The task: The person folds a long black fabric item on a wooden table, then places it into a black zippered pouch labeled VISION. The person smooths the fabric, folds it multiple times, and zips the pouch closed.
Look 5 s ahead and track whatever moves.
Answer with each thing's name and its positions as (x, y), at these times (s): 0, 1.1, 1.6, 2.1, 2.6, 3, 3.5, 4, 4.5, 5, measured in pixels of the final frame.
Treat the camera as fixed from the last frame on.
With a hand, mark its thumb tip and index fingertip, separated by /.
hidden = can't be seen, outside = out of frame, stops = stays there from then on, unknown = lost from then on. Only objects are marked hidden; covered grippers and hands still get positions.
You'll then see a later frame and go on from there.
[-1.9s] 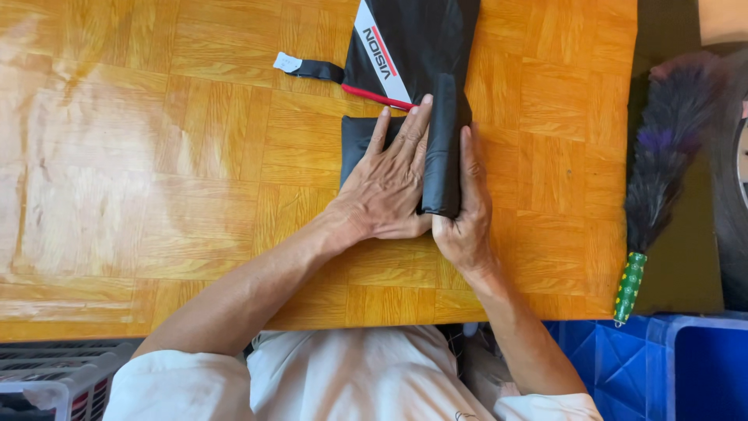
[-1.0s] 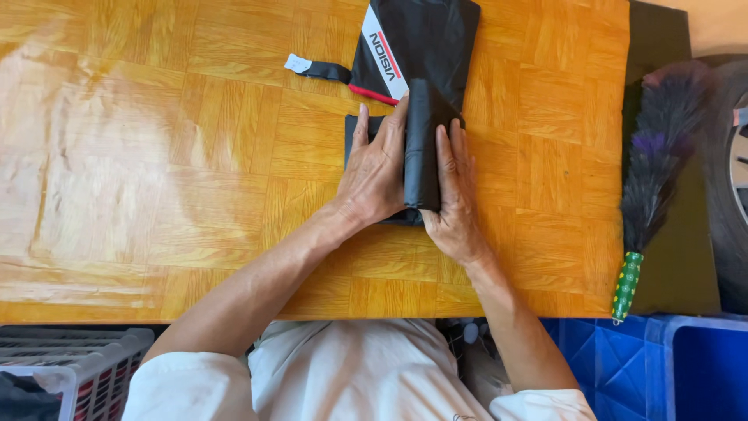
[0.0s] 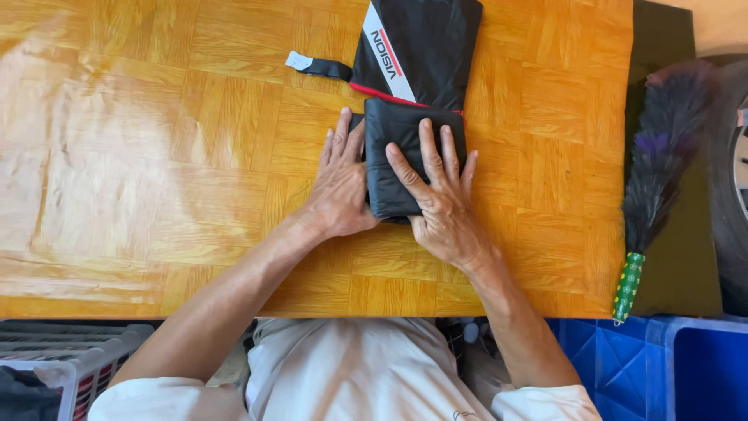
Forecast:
folded black fabric: (411, 159) (421, 182) (421, 195) (415, 194) (394, 192) (372, 188) (379, 174) (357, 133) (370, 137) (361, 107)
left hand: (391, 215)/(395, 146) (390, 188)/(362, 118) (400, 220)/(380, 158) (400, 223)/(379, 175) (394, 212)/(363, 174) (358, 143)/(366, 105) (360, 137)/(354, 101) (314, 109)/(297, 89) (328, 115)/(303, 90) (328, 120)/(269, 74)
right hand: (405, 203)/(387, 151) (439, 185)/(475, 131) (429, 219)/(462, 178) (404, 234)/(460, 168) (370, 206)/(419, 152) (369, 146)/(377, 104) (352, 168)/(364, 117) (420, 169)/(431, 121) (445, 156)/(441, 125) (326, 185)/(335, 159)

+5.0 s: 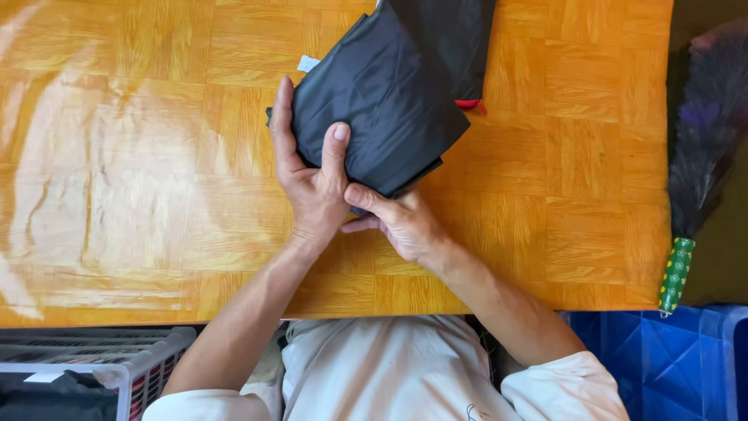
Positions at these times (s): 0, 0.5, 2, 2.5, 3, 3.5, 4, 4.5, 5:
folded black fabric: (374, 108) (383, 132) (431, 200) (373, 123) (366, 157) (386, 171) (400, 167) (401, 169) (388, 173)
black VISION pouch with red zipper: (444, 41) (444, 41) (444, 41) (444, 41) (444, 41) (444, 41) (444, 41) (444, 41) (433, 30)
left hand: (341, 124)/(280, 85) (376, 180)/(312, 140) (398, 188)/(359, 205) (327, 175)/(359, 137) (375, 175)/(289, 76) (400, 160)/(292, 85) (435, 202)/(395, 121) (442, 225)/(391, 123) (390, 104)/(396, 87)
right hand: (344, 189)/(352, 161) (445, 188)/(473, 105) (312, 157)/(366, 148) (332, 206)/(387, 120) (417, 144)/(416, 116) (418, 103)/(427, 119) (402, 103)/(421, 127) (407, 103)/(415, 118) (415, 104)/(418, 121)

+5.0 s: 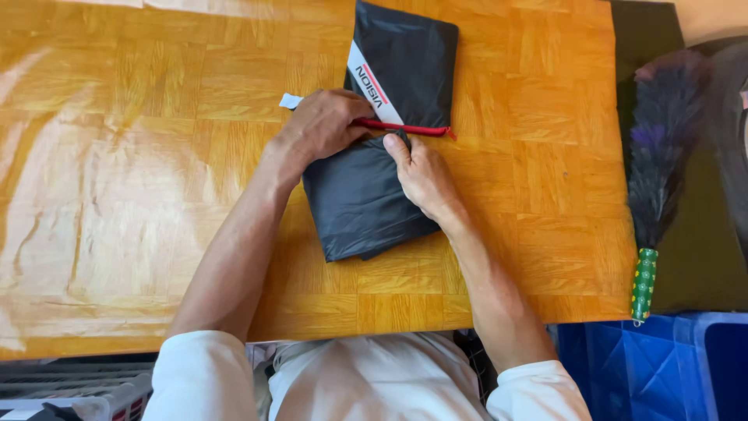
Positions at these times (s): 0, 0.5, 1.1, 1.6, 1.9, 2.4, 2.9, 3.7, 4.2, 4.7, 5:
folded black fabric: (369, 196) (369, 202) (375, 201) (388, 193) (401, 183) (401, 180) (430, 169) (424, 160) (408, 168) (398, 178) (394, 180)
black VISION pouch with red zipper: (402, 70) (353, 78) (342, 88) (323, 91) (291, 96) (300, 88) (311, 92) (314, 85) (321, 72) (310, 73) (302, 76)
left hand: (369, 134)/(374, 120) (348, 134)/(348, 130) (330, 144)/(343, 135) (318, 147)/(336, 133) (320, 144)/(341, 139) (335, 128)/(349, 131) (354, 114)/(364, 111) (373, 111)/(385, 85) (356, 106)/(393, 80) (368, 94)/(386, 76) (364, 93)/(359, 81)
right hand: (390, 134)/(396, 150) (393, 140)/(400, 165) (390, 129)/(403, 129) (409, 118)/(406, 135) (432, 126)/(426, 139) (436, 124)/(436, 143) (451, 108)/(478, 119) (407, 107)/(458, 92) (381, 123)/(431, 72) (370, 133)/(414, 106) (369, 137)/(412, 115)

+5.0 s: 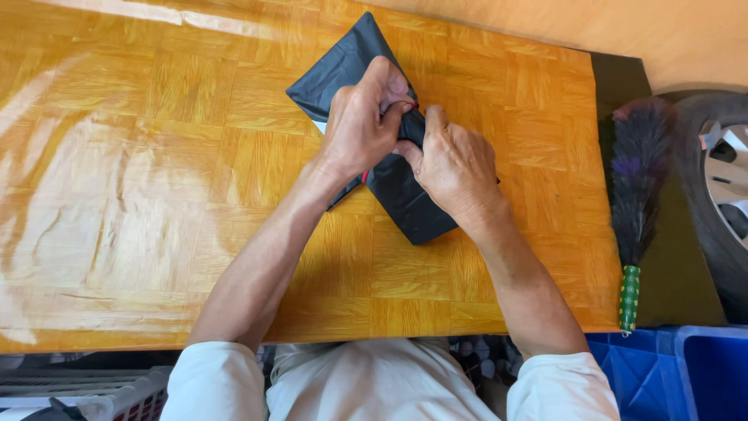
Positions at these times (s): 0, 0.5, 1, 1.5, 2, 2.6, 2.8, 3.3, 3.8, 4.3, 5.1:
folded black fabric: (414, 187) (411, 192) (414, 200) (413, 205) (410, 165) (410, 172) (408, 174) (412, 176) (413, 186) (419, 176) (415, 161)
black VISION pouch with red zipper: (352, 87) (350, 90) (363, 92) (369, 100) (436, 53) (428, 69) (427, 72) (426, 80) (433, 85) (434, 77) (430, 73)
left hand: (398, 106)/(397, 95) (395, 110)/(397, 89) (420, 112)/(422, 128) (437, 135)/(437, 138) (415, 137)/(391, 63) (416, 152)/(396, 105) (415, 163)/(394, 107) (406, 151)/(389, 113) (406, 173)/(390, 127) (416, 155)/(377, 94) (394, 130)/(355, 108)
right hand: (393, 147)/(434, 129) (387, 152)/(426, 128) (410, 153)/(425, 145) (424, 154)/(437, 150) (452, 147)/(467, 119) (449, 147)/(467, 123) (450, 150)/(466, 124) (455, 149)/(467, 133) (445, 163)/(453, 138) (452, 144)/(458, 131) (433, 144)/(474, 138)

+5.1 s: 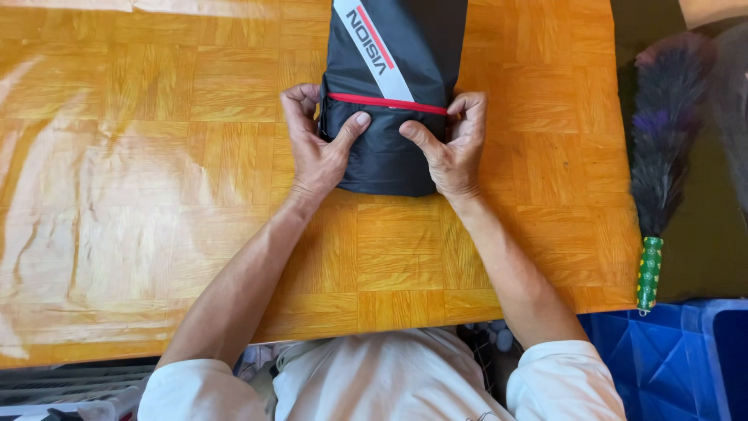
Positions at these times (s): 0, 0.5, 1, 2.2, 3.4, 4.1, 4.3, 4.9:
folded black fabric: (389, 146) (386, 149) (384, 155) (380, 192) (381, 188) (389, 187) (386, 176) (417, 152)
black VISION pouch with red zipper: (395, 41) (391, 45) (392, 55) (406, 76) (408, 73) (407, 74) (386, 62) (406, 44)
left hand: (361, 113)/(315, 92) (329, 99)/(318, 94) (349, 113)/(324, 112) (372, 176)/(369, 136) (380, 169)/(355, 101) (377, 186)/(359, 126) (379, 154)/(352, 113) (380, 123)/(343, 95)
right hand: (407, 124)/(455, 112) (405, 127)/(454, 118) (408, 131)/(453, 129) (392, 182)/(411, 143) (404, 170)/(423, 132) (402, 169)/(423, 140) (431, 167)/(441, 90) (412, 165)/(429, 114)

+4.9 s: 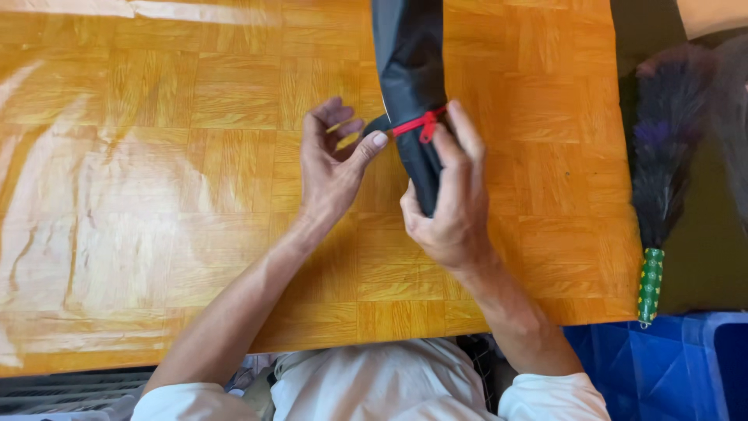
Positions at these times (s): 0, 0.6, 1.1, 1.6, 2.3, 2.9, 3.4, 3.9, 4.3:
folded black fabric: (421, 164) (403, 166) (411, 165) (408, 164) (393, 195) (380, 196) (386, 184) (393, 157) (391, 159)
black VISION pouch with red zipper: (410, 56) (398, 76) (396, 80) (398, 78) (430, 109) (417, 112) (406, 79) (380, 69) (380, 73)
left hand: (383, 133)/(345, 104) (369, 137)/(371, 124) (364, 134)/(365, 130) (389, 153)/(373, 130) (402, 183)/(365, 108) (379, 182)/(371, 147) (389, 161)/(353, 108) (375, 140)/(323, 119) (376, 137)/(329, 126)
right hand: (415, 176)/(433, 126) (392, 206)/(401, 153) (424, 195)/(434, 116) (444, 129)/(453, 118) (409, 177)/(441, 134) (408, 180)/(432, 149) (389, 170)/(480, 97) (380, 169)/(445, 121) (383, 169)/(440, 127)

